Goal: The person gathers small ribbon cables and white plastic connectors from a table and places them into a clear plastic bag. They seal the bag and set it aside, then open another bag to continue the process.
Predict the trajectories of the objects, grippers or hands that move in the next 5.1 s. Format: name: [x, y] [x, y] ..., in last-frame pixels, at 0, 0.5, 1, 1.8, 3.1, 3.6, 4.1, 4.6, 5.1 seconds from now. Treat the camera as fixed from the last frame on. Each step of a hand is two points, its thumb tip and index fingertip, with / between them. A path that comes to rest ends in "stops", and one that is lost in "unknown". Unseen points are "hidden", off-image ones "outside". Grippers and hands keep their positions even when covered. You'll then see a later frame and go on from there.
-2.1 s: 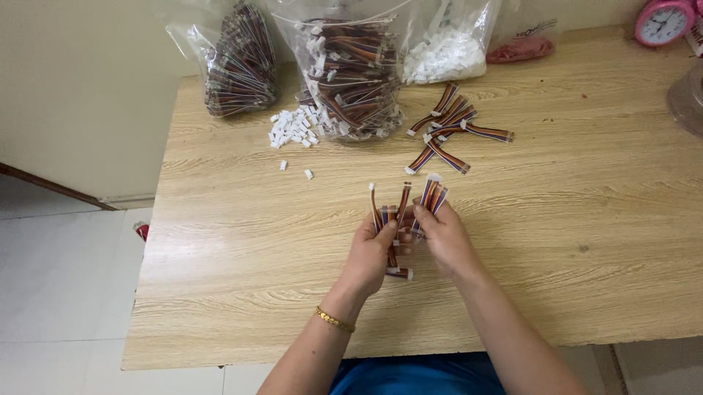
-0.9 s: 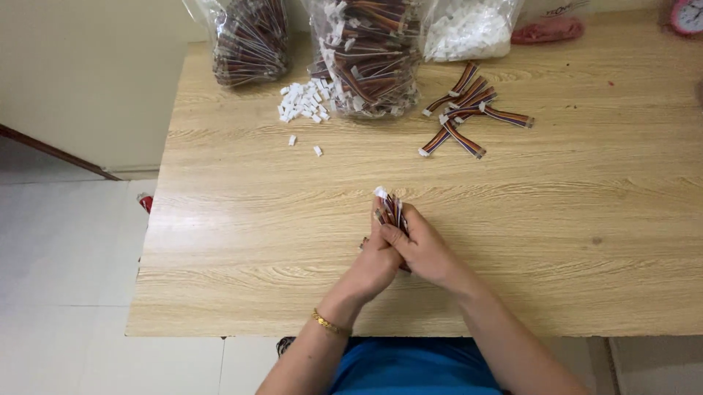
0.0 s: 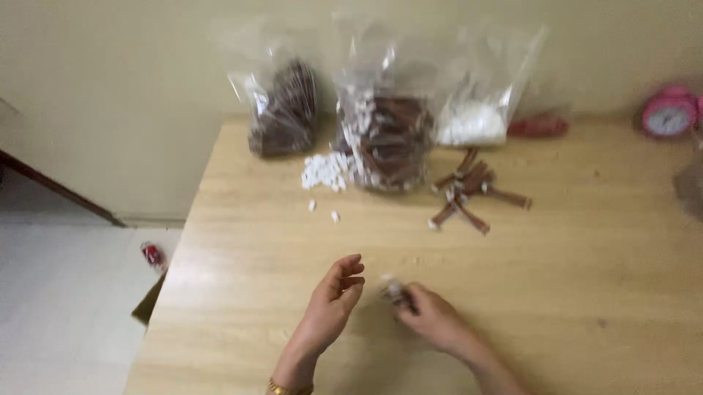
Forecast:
bundle of multicolored ribbon cables: [399, 295] outside [379, 80] hidden hidden hidden hidden hidden hidden
bundle of multicolored ribbon cables: [470, 184] [470, 184] [470, 184] [470, 184] [482, 199] [486, 245] [502, 245] [461, 302] [442, 300]
short ribbon cable with white connector: [442, 215] [442, 215] [442, 215] [450, 222] [471, 218] [469, 254] [456, 282] [457, 285] [459, 288]
short ribbon cable with white connector: hidden hidden hidden hidden [463, 188] [468, 224] [461, 254] stops
left hand: [358, 283]/[359, 258] [381, 105]/[383, 77] [374, 105]/[365, 95] [443, 237]/[435, 210] [452, 216]/[455, 200] [451, 249]/[455, 242] [450, 275]/[448, 245] [494, 320]/[484, 274] [461, 338]/[435, 277]
right hand: [399, 308]/[400, 298] [379, 30]/[380, 14] [383, 91]/[368, 82] [489, 216]/[487, 209] [488, 206]/[486, 182] [501, 260]/[502, 239] [501, 271]/[514, 262] [458, 296]/[449, 283] [427, 305]/[435, 290]

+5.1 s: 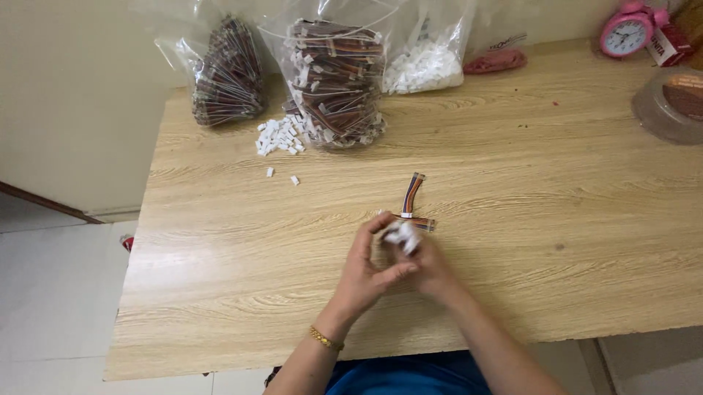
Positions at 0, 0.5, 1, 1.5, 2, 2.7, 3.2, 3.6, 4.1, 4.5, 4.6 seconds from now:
large clear zip bag of ribbon cables: [338, 79] [338, 79] [338, 79] [338, 79] [345, 87] [343, 87] [342, 85] [357, 77] [385, 169] [385, 177] [385, 176]
bundle of multicolored ribbon cables: [402, 238] [412, 193] [409, 211] [439, 121] outside [314, 4] hidden hidden hidden hidden hidden
left hand: [415, 268]/[388, 214] [388, 223]/[379, 206] [384, 217]/[380, 215] [320, 127]/[317, 113] [292, 33]/[277, 21] [295, 26]/[285, 25] [284, 28]/[277, 24] [272, 13]/[267, 18] [322, 128]/[314, 135] [344, 148]/[338, 152] [341, 144]/[334, 144]
right hand: [387, 244]/[397, 230] [428, 201]/[415, 188] [409, 233]/[421, 222] [420, 134]/[424, 124] [314, 12]/[314, 10] [323, 22]/[314, 5] [367, 15]/[369, 6] outside [452, 130]/[452, 115] [426, 145]/[425, 148] [431, 139]/[425, 140]

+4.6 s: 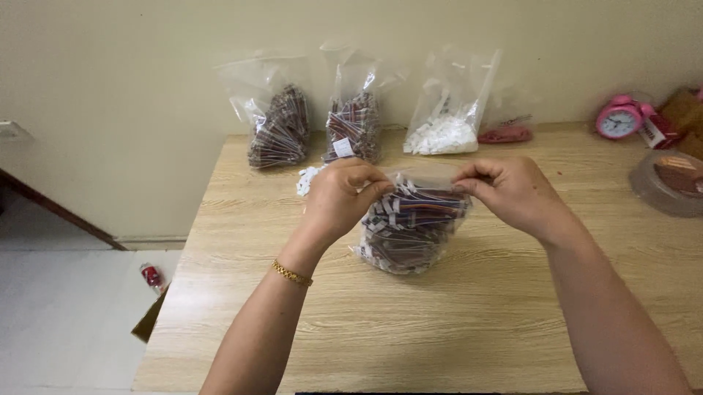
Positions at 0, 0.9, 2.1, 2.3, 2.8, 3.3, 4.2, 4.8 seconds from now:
large clear zip bag of ribbon cables: [411, 222] [414, 234] stops
left hand: [390, 185]/[384, 185] [438, 193]/[435, 187] [454, 198]/[450, 195] [454, 197]/[450, 197] [455, 199]/[452, 196] [457, 199]/[452, 200] [439, 200]/[435, 195] [436, 199]/[434, 197]
right hand: [457, 187]/[452, 188] [484, 197]/[484, 178] [473, 197]/[474, 189] [470, 198]/[472, 193] [477, 198]/[474, 193] [467, 199]/[467, 195] [468, 198]/[469, 192] [452, 195]/[455, 195]

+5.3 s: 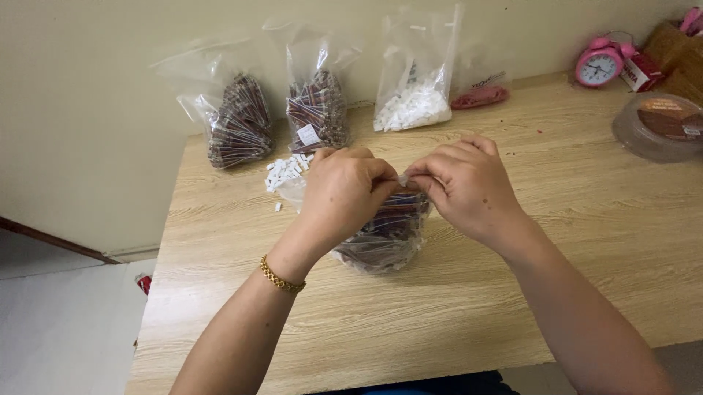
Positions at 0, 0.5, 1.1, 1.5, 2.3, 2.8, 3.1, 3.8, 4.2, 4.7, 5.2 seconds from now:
right hand: [410, 180]/[412, 175] [405, 178]/[410, 174] [404, 181]/[404, 176] [405, 180]/[403, 177] [405, 182]/[404, 179] [404, 181]/[405, 180] [401, 181]/[407, 177] [401, 178]/[406, 177] [411, 174]/[409, 173] [422, 178]/[424, 176] [438, 172]/[438, 174]

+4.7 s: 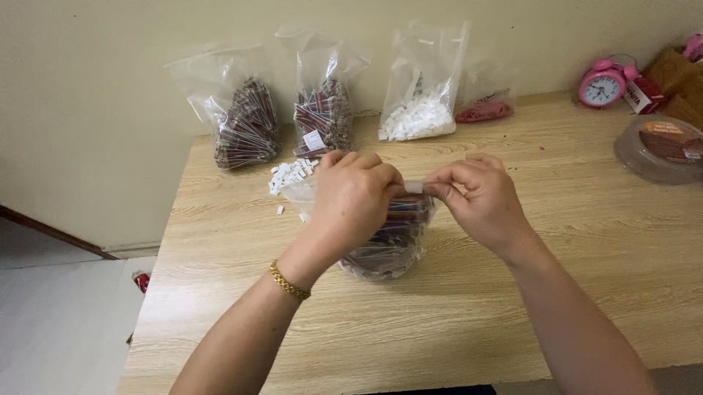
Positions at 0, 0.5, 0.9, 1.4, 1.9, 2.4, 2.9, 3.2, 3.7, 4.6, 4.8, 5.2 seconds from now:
large clear zip bag of ribbon cables: [387, 230] [387, 230] [374, 232] [372, 235] [375, 236] [371, 232] [365, 234] stops
left hand: [403, 188]/[396, 185] [401, 190]/[393, 186] [375, 189]/[369, 186] [376, 190]/[370, 184] [379, 186]/[370, 186] [363, 191]/[358, 175] [355, 188]/[350, 186] [357, 182]/[350, 187] [356, 185]/[351, 180] [350, 183]/[341, 185] [350, 183]/[343, 186] [343, 185]/[335, 179]
right hand: [425, 186]/[428, 185] [442, 182]/[442, 184] [412, 182]/[409, 162] [395, 189]/[396, 184] [393, 187]/[395, 185] [391, 184]/[397, 178] [368, 188]/[372, 184] [367, 184]/[373, 182] [371, 187]/[373, 183] [361, 186]/[364, 184] stops

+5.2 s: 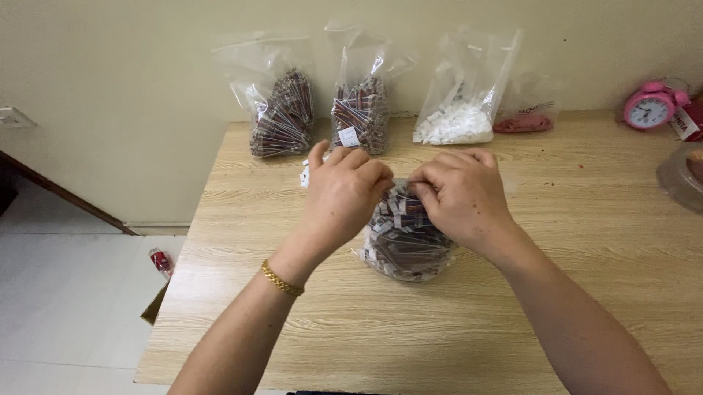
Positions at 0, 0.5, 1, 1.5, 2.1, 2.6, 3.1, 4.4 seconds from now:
left hand: [393, 183]/[386, 176] [389, 183]/[382, 180] [392, 178]/[383, 177] [378, 183]/[372, 178] [373, 182]/[369, 174] [369, 183]/[361, 180] [366, 182]/[357, 181] [390, 182]/[374, 149]
right hand: [412, 185]/[412, 183] [405, 186]/[408, 183] [401, 187]/[400, 177] [389, 184]/[389, 181] [394, 182]/[395, 181] [376, 184]/[377, 182] [374, 181]/[372, 182] [459, 190]/[460, 186]

